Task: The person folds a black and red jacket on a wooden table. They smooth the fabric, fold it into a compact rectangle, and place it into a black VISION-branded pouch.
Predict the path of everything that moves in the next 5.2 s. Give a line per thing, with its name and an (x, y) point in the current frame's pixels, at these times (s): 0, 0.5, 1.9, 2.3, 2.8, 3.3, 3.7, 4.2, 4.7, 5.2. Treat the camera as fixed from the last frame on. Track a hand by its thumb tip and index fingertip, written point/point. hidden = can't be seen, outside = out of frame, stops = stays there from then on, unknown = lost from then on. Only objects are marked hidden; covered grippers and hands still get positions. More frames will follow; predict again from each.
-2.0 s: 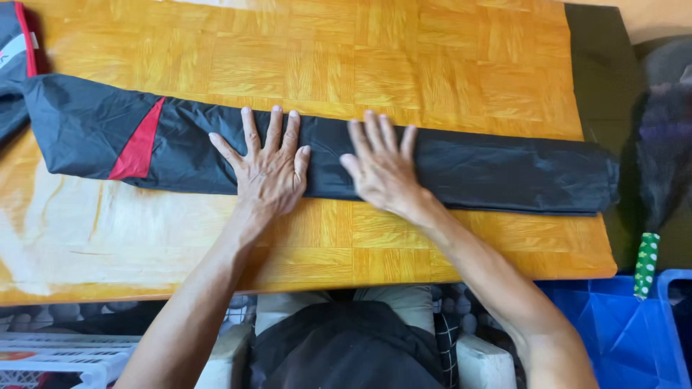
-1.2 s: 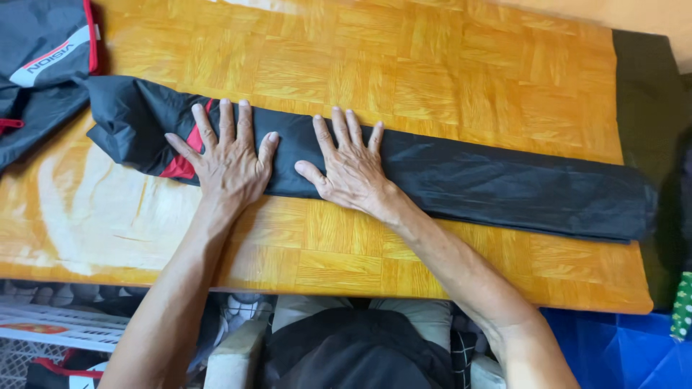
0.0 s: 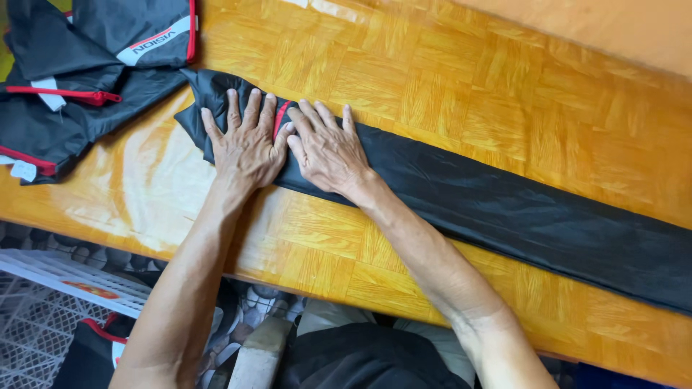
black and red jacket: (427, 182) (427, 183) (423, 195) stops
left hand: (290, 124)/(271, 93) (263, 109)/(248, 81) (215, 153)/(205, 156) (206, 153)/(189, 147) (223, 150)/(174, 150) (230, 154)/(182, 140) (207, 164)/(168, 132) (280, 158)/(269, 109) (263, 124)/(241, 90) (277, 135)/(228, 88)
right hand: (292, 139)/(296, 114) (268, 168)/(280, 111) (249, 182)/(262, 121) (245, 199)/(253, 119) (247, 199)/(253, 123) (245, 208)/(252, 119) (246, 206)/(250, 131) (244, 202)/(253, 125) (242, 194)/(257, 127) (259, 194)/(289, 119)

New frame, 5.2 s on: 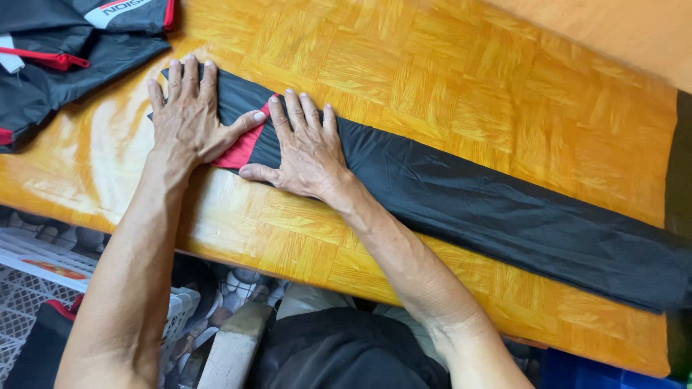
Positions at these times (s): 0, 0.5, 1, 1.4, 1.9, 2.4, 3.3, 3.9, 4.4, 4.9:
black and red jacket: (413, 185) (408, 184) (400, 183) (402, 184) (398, 181) (409, 182) (405, 180) (386, 177) (385, 177) (397, 180)
left hand: (263, 113)/(211, 60) (270, 127)/(207, 57) (280, 124)/(247, 52) (314, 150)/(304, 97) (320, 163)/(306, 95) (297, 124)/(272, 80) (420, 200)/(421, 144) (395, 209)/(399, 141) (393, 205)/(390, 138) (499, 240)/(510, 191)
right hand: (241, 174)/(275, 98) (275, 152)/(309, 94) (271, 155)/(308, 96) (289, 173)/(333, 107) (361, 210)/(400, 140) (387, 217)/(425, 149) (390, 220)/(434, 150) (420, 229)/(467, 163) (468, 233)/(514, 175) (488, 222)/(524, 179)

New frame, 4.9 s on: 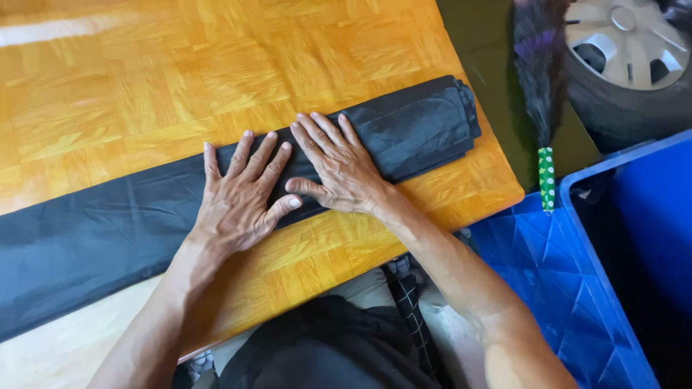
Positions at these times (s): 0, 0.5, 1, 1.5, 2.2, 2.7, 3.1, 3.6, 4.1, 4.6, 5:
black and red jacket: (151, 224) (159, 222) (179, 213) (184, 213) (187, 211) (167, 219) (166, 216) (156, 224) (147, 225) (133, 229) (128, 232)
left hand: (302, 203)/(288, 148) (309, 211)/(291, 148) (353, 173)/(338, 134) (400, 175)/(391, 121) (401, 178)/(396, 120) (386, 159)/(386, 120) (386, 159)/(384, 125) (349, 113)/(358, 89) (350, 126)/(333, 115) (337, 133)/(328, 113) (335, 130)/(328, 112)
right hand: (291, 189)/(296, 127) (365, 150)/(385, 100) (377, 135)/(392, 99) (389, 130)/(411, 88) (477, 171)/(465, 156) (408, 139)/(423, 141) (402, 129)/(438, 124) (399, 157)/(399, 133) (394, 183)/(356, 145) (384, 186)/(348, 149) (341, 126)/(346, 96)

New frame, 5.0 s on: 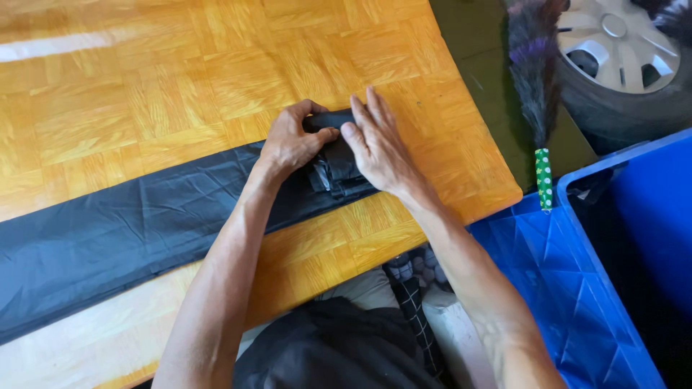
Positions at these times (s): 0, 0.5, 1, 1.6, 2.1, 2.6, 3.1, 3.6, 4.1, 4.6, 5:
black and red jacket: (146, 229) (146, 227) (144, 230) (139, 228) (138, 228) (126, 234) (126, 235) (120, 236) (113, 239) (127, 231) (145, 228)
left hand: (341, 133)/(334, 116) (326, 127)/(327, 114) (331, 149)/(330, 132) (340, 174)/(327, 136) (339, 176)/(325, 137) (339, 176)/(325, 137) (335, 178)/(325, 136) (320, 155)/(317, 148) (310, 181)/(304, 145) (302, 184)/(291, 140) (94, 122)/(73, 106)
right hand: (347, 128)/(351, 100) (323, 146)/(339, 111) (330, 155)/(342, 111) (356, 113)/(362, 98) (364, 101)/(370, 100) (354, 110)/(365, 89) (328, 144)/(333, 112) (319, 153)/(319, 116) (313, 154)/(316, 120) (302, 155)/(309, 121) (288, 164)/(304, 128)

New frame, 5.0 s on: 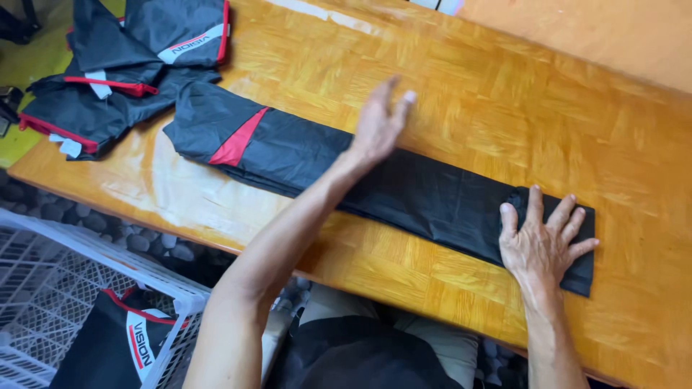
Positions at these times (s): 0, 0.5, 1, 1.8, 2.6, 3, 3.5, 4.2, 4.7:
black and red jacket: (362, 178) (369, 177) (335, 170) (376, 175) (372, 178) (374, 178) (379, 180) (375, 179) (370, 179)
black VISION pouch with red zipper: (182, 28) (181, 25) (329, 38) (579, 152) (576, 151) (573, 151) (567, 151) stops
left hand: (410, 97)/(395, 79) (222, 36)/(217, 37) (357, 44)/(357, 42) (513, 177)/(528, 169) (518, 174)/(528, 176) (515, 173)/(530, 177) (513, 173)/(529, 174) (514, 175)/(532, 176) (526, 207)/(523, 202)
right hand: (508, 208)/(537, 190) (510, 207)/(539, 190) (505, 208)/(553, 197) (512, 214)/(557, 206) stops

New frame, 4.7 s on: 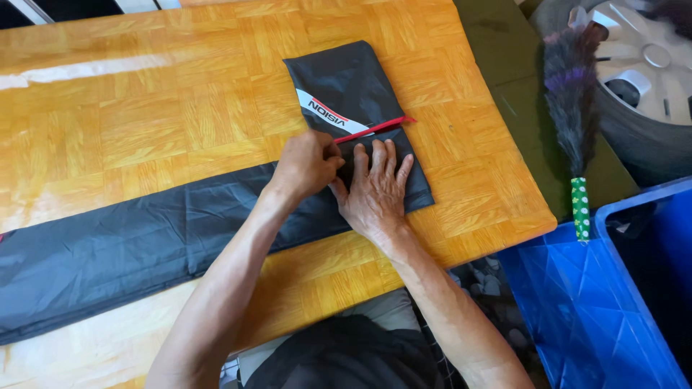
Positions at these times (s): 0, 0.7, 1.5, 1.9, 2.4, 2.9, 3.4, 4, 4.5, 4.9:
black and red jacket: (173, 238) (171, 237) (128, 255) (122, 255) (99, 263) (100, 259) (97, 264) (168, 256) (177, 253) (177, 251)
left hand: (342, 162)/(339, 159) (332, 168)/(336, 165) (337, 170)/(320, 168) (324, 179)/(326, 181) (262, 182)/(250, 183) (249, 179)/(226, 161) (230, 238)/(215, 229) (314, 250)/(304, 224) (314, 263)/(303, 234) (318, 151)/(302, 148)
right hand: (331, 183)/(360, 148) (401, 159)/(431, 138) (326, 221)/(367, 147) (332, 214)/(331, 168) (295, 256)/(276, 198) (269, 225)/(294, 175) (265, 227)/(280, 172) (335, 223)/(350, 177) (318, 226)/(345, 175) (314, 230)/(344, 175)

